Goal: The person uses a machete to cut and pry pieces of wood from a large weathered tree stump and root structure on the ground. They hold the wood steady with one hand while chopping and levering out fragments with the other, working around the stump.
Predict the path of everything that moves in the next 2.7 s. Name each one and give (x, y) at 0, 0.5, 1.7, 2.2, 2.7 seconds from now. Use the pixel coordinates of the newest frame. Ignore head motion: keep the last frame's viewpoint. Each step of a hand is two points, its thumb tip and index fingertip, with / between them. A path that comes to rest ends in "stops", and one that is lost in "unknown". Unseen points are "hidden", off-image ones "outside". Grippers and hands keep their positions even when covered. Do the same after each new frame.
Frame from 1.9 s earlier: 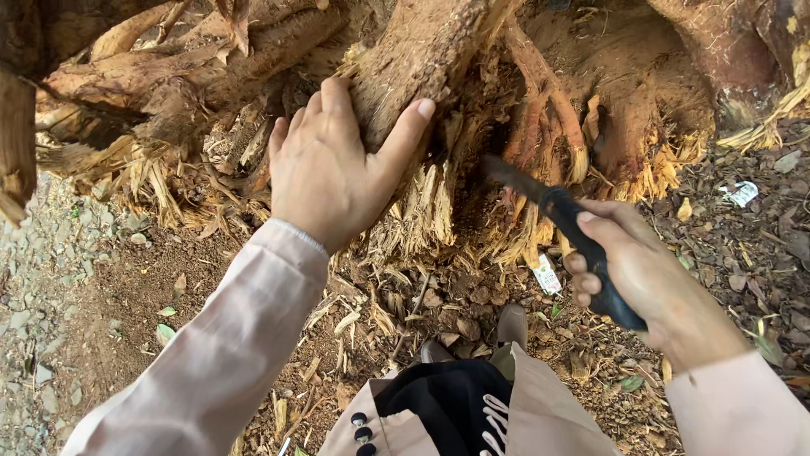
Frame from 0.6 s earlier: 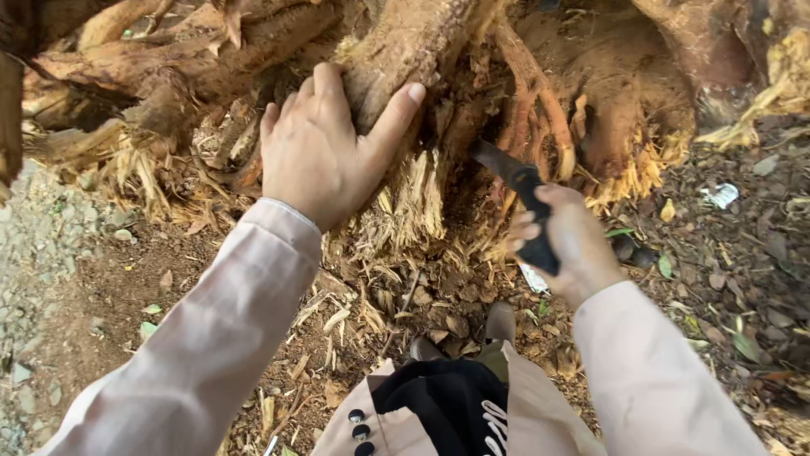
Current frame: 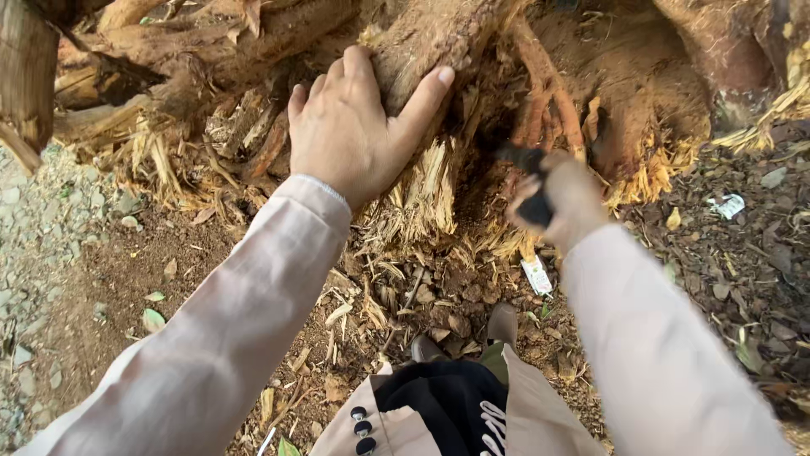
black-handled machete: (528, 160) (533, 161) (546, 239) (539, 215) (636, 211)
left hand: (444, 75)/(359, 62) (441, 85)/(364, 79) (421, 77)/(369, 48) unknown
right hand: (548, 169)/(545, 157) (557, 167)/(545, 171) (593, 296)/(565, 243) (547, 264)/(543, 219) (684, 256)/(655, 250)

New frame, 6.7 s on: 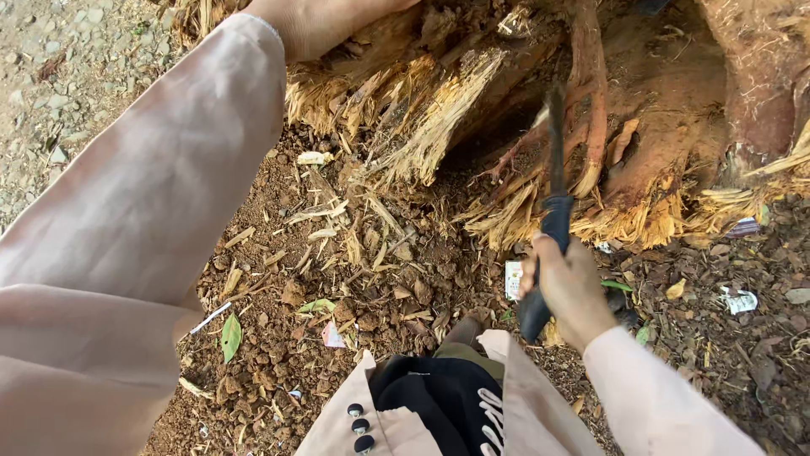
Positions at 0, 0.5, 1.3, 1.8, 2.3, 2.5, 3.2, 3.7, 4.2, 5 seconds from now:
black-handled machete: (557, 203) (560, 92) (517, 137) (463, 155) (555, 116) (534, 128) (566, 108) (539, 135) (532, 125) (545, 142)
right hand: (537, 234)/(532, 248) (559, 110)/(574, 105) (521, 146)/(536, 139) (444, 166)/(481, 157) (555, 114)/(560, 108) (536, 135)/(537, 132) (575, 118)/(578, 114) (528, 157)/(548, 151) (531, 140)/(548, 127) (566, 134)/(563, 128)

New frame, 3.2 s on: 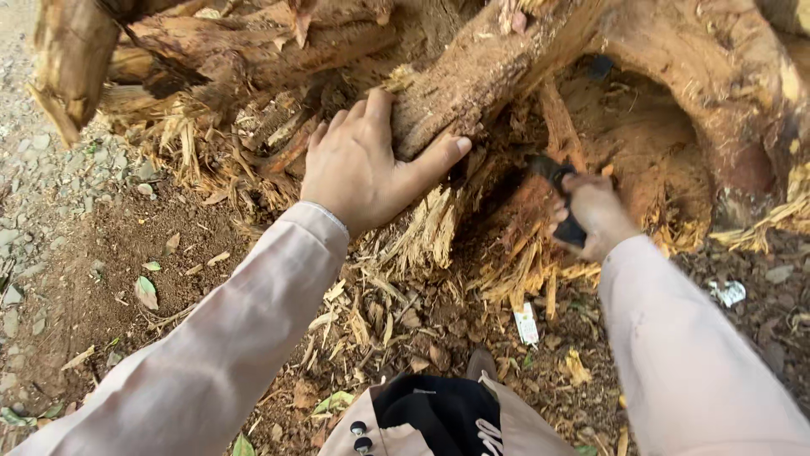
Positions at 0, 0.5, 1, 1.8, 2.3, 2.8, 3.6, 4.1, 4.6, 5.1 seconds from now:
black-handled machete: (557, 174) (541, 203) (534, 197) (550, 210) (509, 243) (518, 346) (551, 211) (549, 175) (613, 143) (599, 162)
left hand: (456, 147)/(378, 104) (460, 149)/(387, 109) (461, 145)/(384, 99) (463, 138)/(390, 87) (462, 130)/(388, 77) (448, 171)/(405, 86) (559, 300)/(543, 223) (569, 227)/(567, 169) (511, 139)/(521, 115) (448, 115)/(426, 78)
right hand: (570, 183)/(568, 176) (537, 225)/(551, 214) (539, 213)/(547, 194) (569, 201)/(563, 195) (503, 255)/(497, 250) (526, 425)/(522, 389) (553, 244)/(551, 198) (528, 131)/(544, 134) (647, 50)/(679, 43) (635, 105)/(663, 102)

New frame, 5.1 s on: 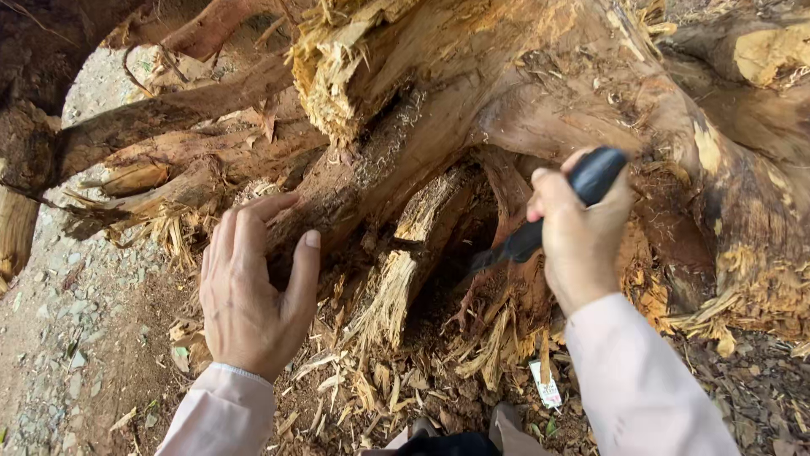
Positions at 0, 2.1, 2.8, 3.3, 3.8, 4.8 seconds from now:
black-handled machete: (523, 242) (487, 262) (498, 268) (486, 267) (517, 230) (503, 275)
right hand: (550, 182)/(577, 177) (528, 194)/(546, 191) (530, 224)/(544, 218) (517, 210)/(535, 208) (562, 175)/(583, 183) (515, 259)/(529, 274)

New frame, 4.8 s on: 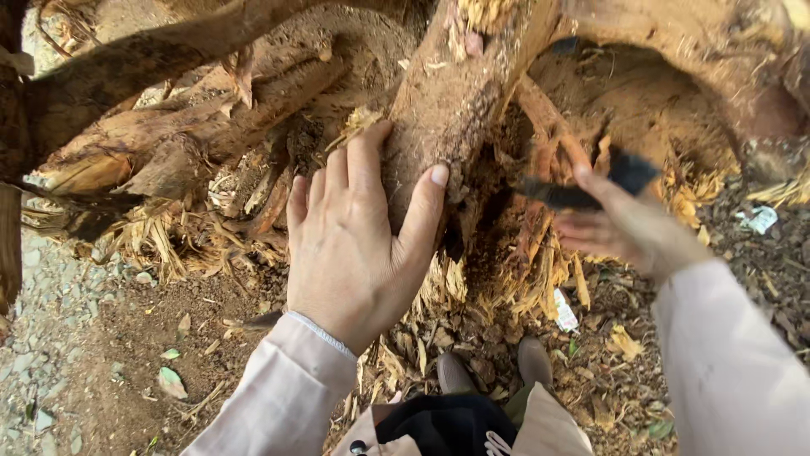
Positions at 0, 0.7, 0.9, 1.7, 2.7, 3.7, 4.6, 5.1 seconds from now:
black-handled machete: (563, 196) (552, 196) (550, 224) (542, 204) (539, 217) (588, 257) (534, 202) (551, 216)
left hand: (437, 173)/(378, 126) (450, 169)/(379, 121) (452, 166)/(379, 125) (417, 159)/(372, 124) (416, 149)/(367, 117) (406, 153)/(360, 114) (422, 166)/(376, 126) (428, 165)/(378, 126)
right hand: (582, 174)/(587, 191) (592, 171)/(567, 180) (556, 231)/(557, 243) (557, 225)/(562, 197) (572, 227)/(559, 210) (637, 269)/(618, 261) (558, 196)/(543, 194) (562, 218)/(549, 215)

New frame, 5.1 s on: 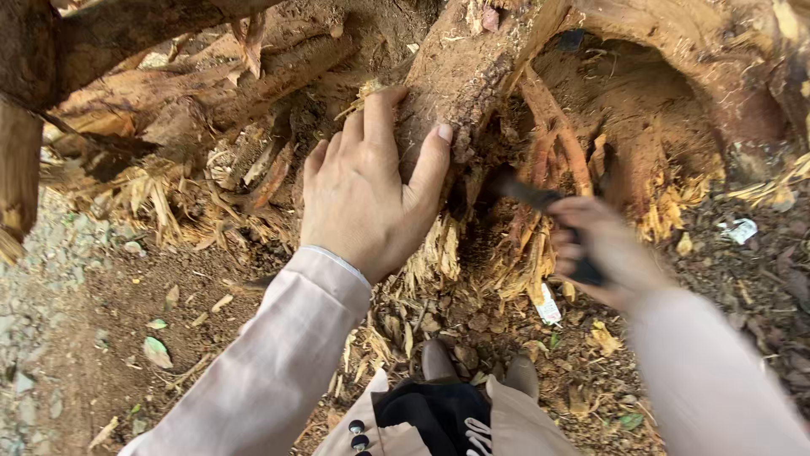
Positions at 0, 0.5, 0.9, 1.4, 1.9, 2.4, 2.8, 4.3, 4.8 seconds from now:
black-handled machete: (545, 200) (558, 203) (534, 181) (544, 177) (566, 175) (519, 238) (545, 186) (704, 326) (605, 449)
right hand: (556, 202)/(543, 199) (570, 237)/(560, 237) (550, 196)/(536, 188) (558, 184)/(545, 189) (594, 191)/(575, 180) (536, 256)/(535, 230) (552, 205)/(555, 192) (713, 344)/(707, 367) outside

